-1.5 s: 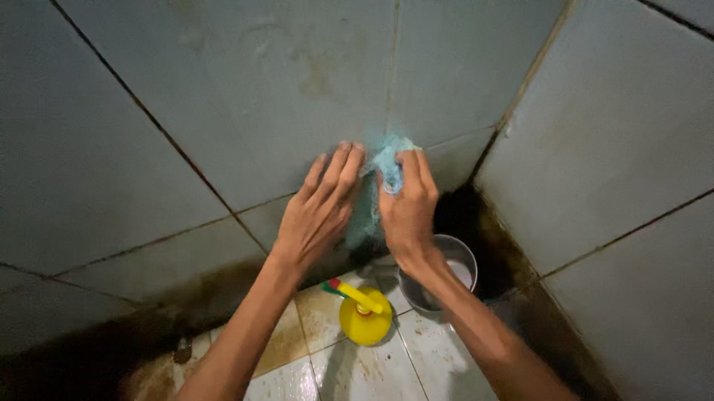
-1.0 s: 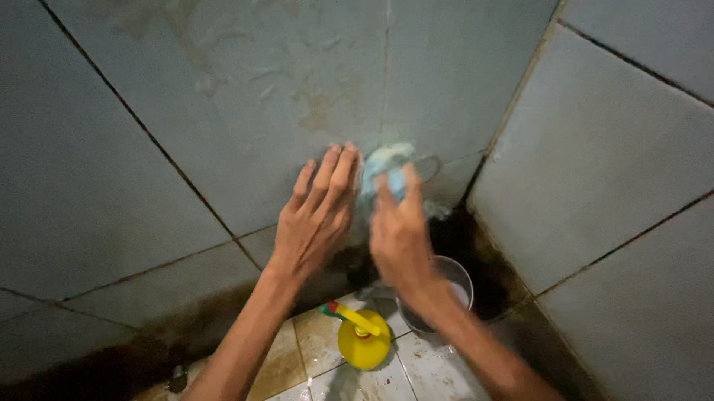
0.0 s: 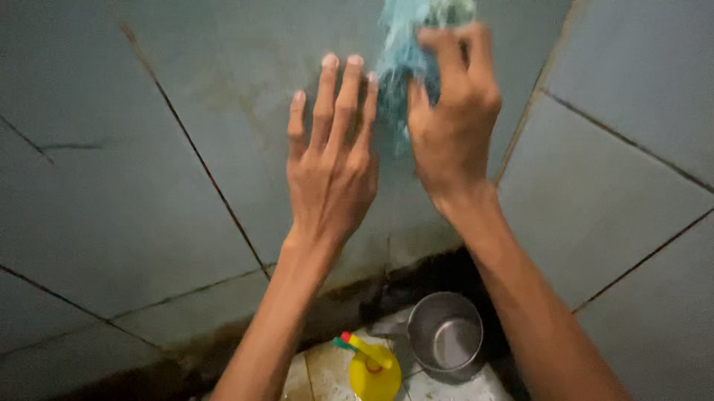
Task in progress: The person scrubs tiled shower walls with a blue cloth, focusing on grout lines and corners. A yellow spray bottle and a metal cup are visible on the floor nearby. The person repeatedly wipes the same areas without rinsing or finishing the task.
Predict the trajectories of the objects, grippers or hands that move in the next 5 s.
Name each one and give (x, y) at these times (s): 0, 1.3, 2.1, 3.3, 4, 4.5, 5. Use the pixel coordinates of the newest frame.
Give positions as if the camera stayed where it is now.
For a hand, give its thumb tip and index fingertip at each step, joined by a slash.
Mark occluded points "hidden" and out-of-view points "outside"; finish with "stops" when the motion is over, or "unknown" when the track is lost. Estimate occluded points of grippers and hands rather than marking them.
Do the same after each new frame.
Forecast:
light blue mesh scrubbing cloth: (408, 47) (459, 60) (484, 14) (413, 199) (435, 232) (416, 224) (420, 227)
left hand: (353, 139)/(366, 86) (381, 130)/(402, 76) (385, 122)/(407, 53) (379, 200)/(388, 159) (372, 241)/(378, 203) (371, 256)/(377, 216) (383, 262)/(391, 224)
right hand: (418, 89)/(423, 65) (454, 101)/(469, 63) (492, 64)/(493, 2) (416, 228)/(414, 202) (436, 238)/(451, 210) (428, 246)/(426, 223) (431, 240)/(442, 222)

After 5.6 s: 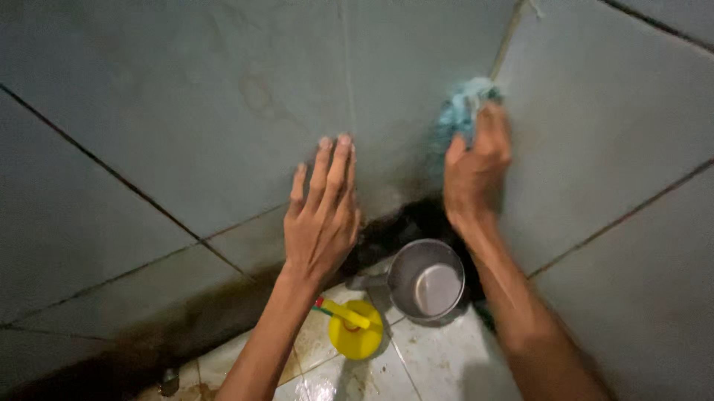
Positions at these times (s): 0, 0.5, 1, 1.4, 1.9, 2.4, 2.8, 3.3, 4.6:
light blue mesh scrubbing cloth: (465, 109) (404, 111) (377, 42) (293, 112) outside outside outside outside outside
left hand: (344, 195)/(345, 148) (327, 136)/(335, 93) (276, 131)/(281, 73) (213, 127)/(222, 73) (149, 61)/outside (84, 38)/outside (28, 66)/outside (28, 57)/outside (187, 4)/outside
right hand: (452, 136)/(470, 106) (429, 126)/(420, 85) (397, 73)/(378, 12) (319, 137)/(289, 109) (307, 58)/outside (135, 16)/outside outside outside outside

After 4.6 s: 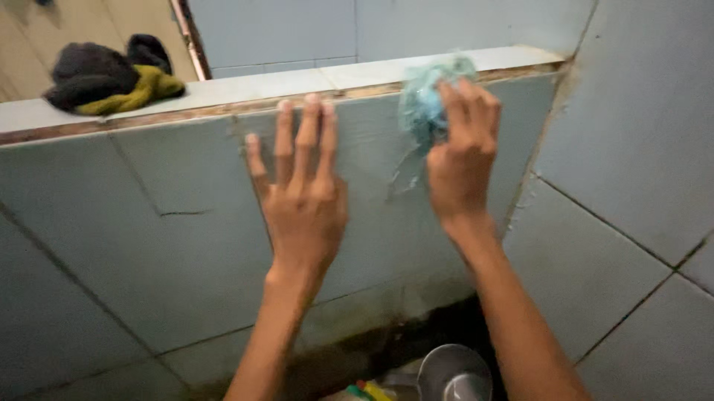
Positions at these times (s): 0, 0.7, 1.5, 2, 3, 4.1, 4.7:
light blue mesh scrubbing cloth: (431, 95) (527, 82) (502, 87) (451, 106) (375, 129) (235, 180) (238, 168)
left hand: (320, 168)/(325, 109) (395, 144)/(420, 91) (396, 158)/(420, 105) (409, 154)/(422, 106) (302, 180)/(279, 127) (194, 221)/(190, 169) (194, 244)/(191, 200)
right hand: (465, 133)/(442, 83) (546, 121)/(539, 64) (519, 129)/(513, 78) (476, 145)/(465, 97) (398, 169)/(378, 126) (261, 203)/(235, 181) (268, 191)/(244, 174)

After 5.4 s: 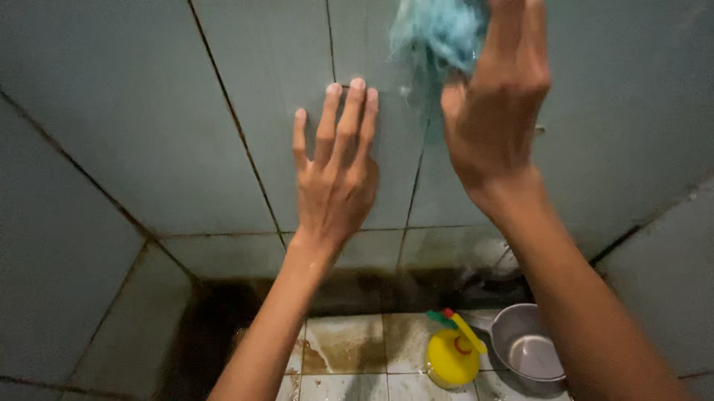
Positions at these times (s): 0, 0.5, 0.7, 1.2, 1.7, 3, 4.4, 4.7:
light blue mesh scrubbing cloth: (441, 31) (433, 66) (424, 89) (454, 38) (418, 158) (429, 134) (405, 114) (423, 91)
left hand: (353, 149)/(370, 99) (341, 163)/(357, 120) (345, 156)/(355, 108) (353, 154)/(377, 106) (378, 176)/(399, 139) (355, 204)/(377, 171) (353, 150)/(371, 101) (372, 144)/(376, 92)
right hand: (475, 69)/(469, 27) (466, 102)/(451, 72) (451, 125)/(434, 96) (491, 74)/(477, 34) (430, 186)/(420, 157) (446, 167)/(442, 135) (421, 128)/(415, 95) (443, 123)/(442, 94)

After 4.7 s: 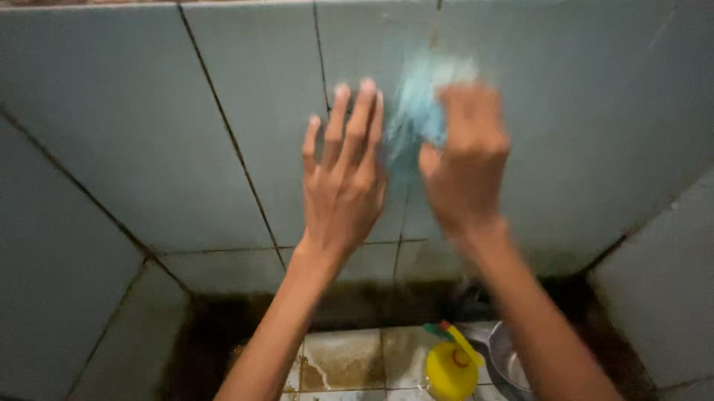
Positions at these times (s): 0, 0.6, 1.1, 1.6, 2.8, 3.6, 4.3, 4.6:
light blue mesh scrubbing cloth: (422, 100) (405, 165) (402, 174) (398, 170) (447, 237) (442, 231) (429, 237) (414, 236)
left hand: (371, 152)/(375, 102) (361, 209)/(374, 173) (351, 232)/(364, 201) (348, 225)/(360, 195) (354, 249)/(369, 217) (347, 247)/(363, 218) (354, 249)/(367, 220) (359, 251)/(373, 220)
right hand: (442, 132)/(441, 103) (420, 188)/(416, 166) (418, 199)/(409, 180) (421, 186)/(410, 169) (452, 247)/(465, 228) (446, 239)/(453, 225) (434, 250)/(445, 226) (412, 247)/(427, 226)

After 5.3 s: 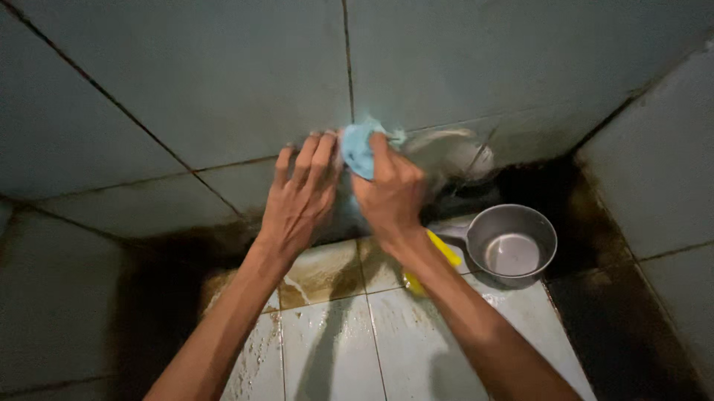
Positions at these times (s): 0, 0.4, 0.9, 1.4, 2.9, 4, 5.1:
light blue mesh scrubbing cloth: (363, 145) (474, 127) (420, 133) (362, 135) outside outside outside
left hand: (328, 178)/(335, 139) (321, 174)/(339, 134) (323, 177)/(341, 140) (320, 152)/(328, 100) (366, 99)/(380, 43) outside outside
right hand: (364, 162)/(375, 145) (465, 140)/(486, 123) (430, 162)/(436, 128) (374, 164)/(374, 129) (471, 50)/(473, 0) outside outside

